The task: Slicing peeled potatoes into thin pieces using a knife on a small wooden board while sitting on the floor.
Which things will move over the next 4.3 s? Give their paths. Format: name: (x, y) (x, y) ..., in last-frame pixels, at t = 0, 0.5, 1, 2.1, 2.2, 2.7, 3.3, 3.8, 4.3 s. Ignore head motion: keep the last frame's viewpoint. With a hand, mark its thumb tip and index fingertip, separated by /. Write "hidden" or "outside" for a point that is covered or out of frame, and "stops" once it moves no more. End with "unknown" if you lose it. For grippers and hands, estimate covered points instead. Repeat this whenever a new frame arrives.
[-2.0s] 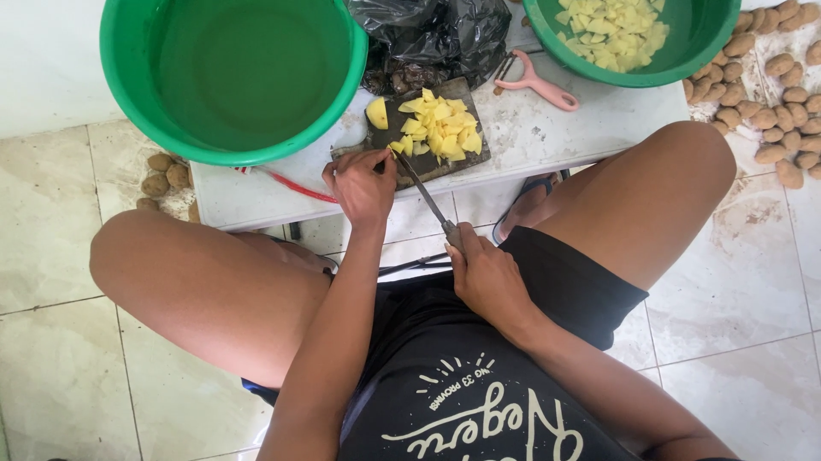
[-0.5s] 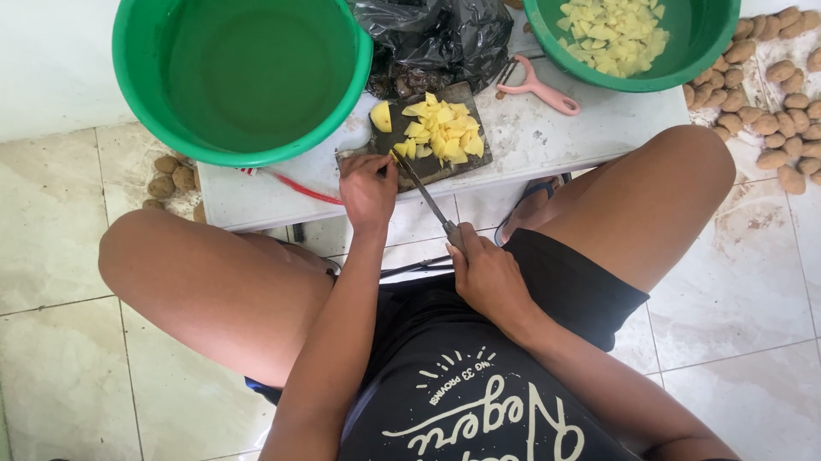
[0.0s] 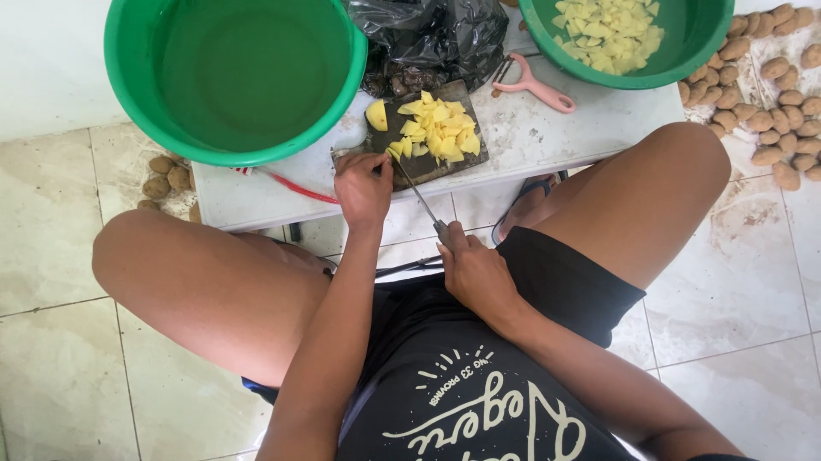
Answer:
right hand: (444, 247)/(454, 224) (462, 253)/(471, 231) (449, 246)/(458, 225) (458, 253)/(468, 231) (457, 250)/(466, 229) (448, 248)/(456, 226) (459, 258)/(469, 236) (447, 251)/(458, 229) (440, 245)/(449, 224)

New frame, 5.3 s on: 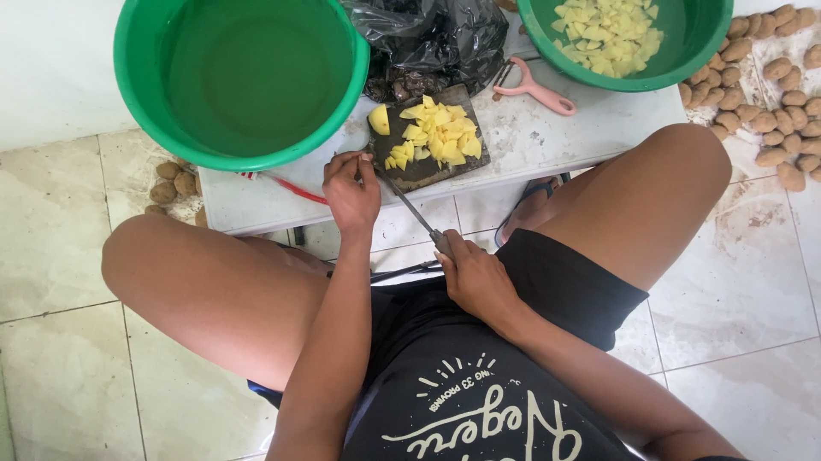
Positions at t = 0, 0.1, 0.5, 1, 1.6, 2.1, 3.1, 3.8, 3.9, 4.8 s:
kitchen knife with grey handle: (421, 218) (422, 210) (443, 196) (446, 193) (439, 197) (432, 196) (419, 189) (444, 202) (443, 199) (429, 198)
peeled potato chunk: (378, 120) (378, 120) (378, 120) (385, 125) (394, 156) (395, 152) (392, 155) (398, 155) (399, 157) (394, 151)
left hand: (363, 158)/(373, 157) (363, 157)/(373, 156) (370, 159)/(374, 156) (394, 133)/(378, 112) (395, 169)/(392, 151) (398, 158)/(396, 148) stops
right hand: (443, 254)/(448, 231) (442, 248)/(448, 225) (455, 235)/(465, 216) (458, 232)/(465, 212) (453, 235)/(458, 211) (445, 234)/(450, 207) (426, 225)/(434, 203) (454, 243)/(463, 223) (454, 239)/(463, 216) (441, 241)/(449, 217)

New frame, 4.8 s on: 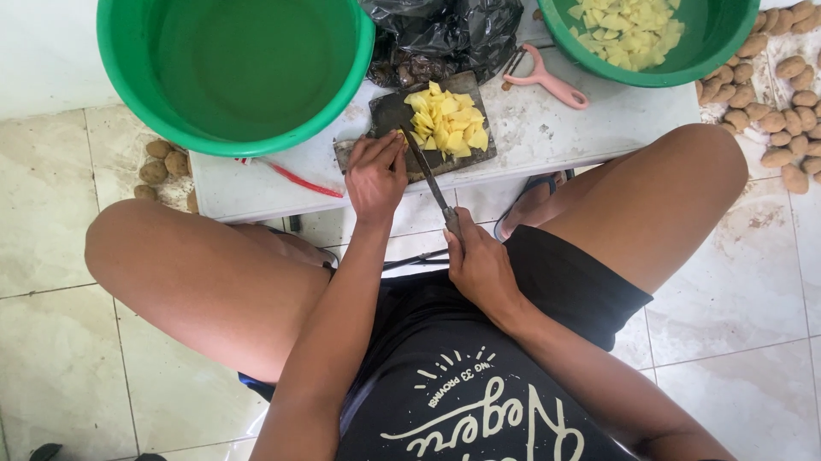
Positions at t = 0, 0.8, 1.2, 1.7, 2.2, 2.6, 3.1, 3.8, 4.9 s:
kitchen knife with grey handle: (434, 187) (444, 200) (451, 195) (438, 188) (433, 188) (429, 190) (434, 193) (435, 194) (428, 190)
right hand: (446, 232)/(454, 208) (459, 240)/(469, 219) (466, 237)/(475, 217) (452, 230)/(460, 209) (446, 233)/(456, 210) (441, 232)/(450, 209) (451, 238)/(459, 214) (451, 240)/(460, 217) (442, 232)/(451, 205)

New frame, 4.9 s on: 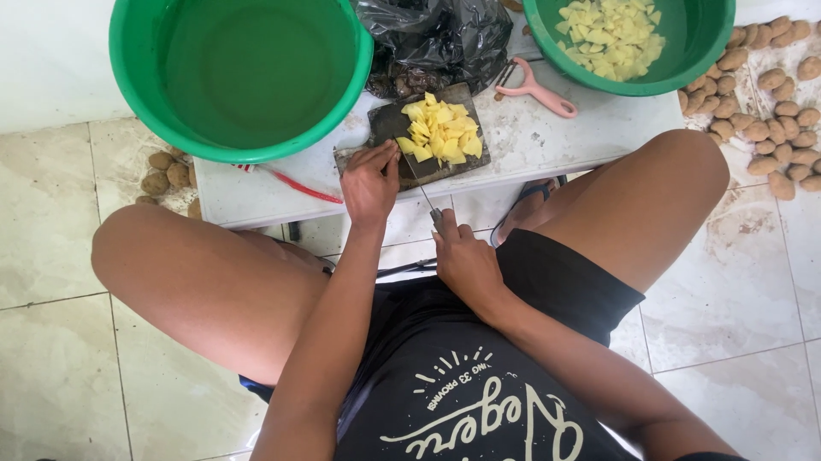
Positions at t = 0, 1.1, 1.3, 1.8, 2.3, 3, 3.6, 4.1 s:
kitchen knife with grey handle: (425, 196) (433, 201) (430, 199) (441, 211) (434, 201) (429, 201) (460, 208) (458, 197)
right hand: (439, 236)/(448, 210) (449, 244)/(457, 220) (445, 241)/(453, 216) (457, 254)/(468, 229) (451, 244)/(459, 222) (445, 241)/(455, 215) (484, 238)/(483, 222) (478, 240)/(485, 218)

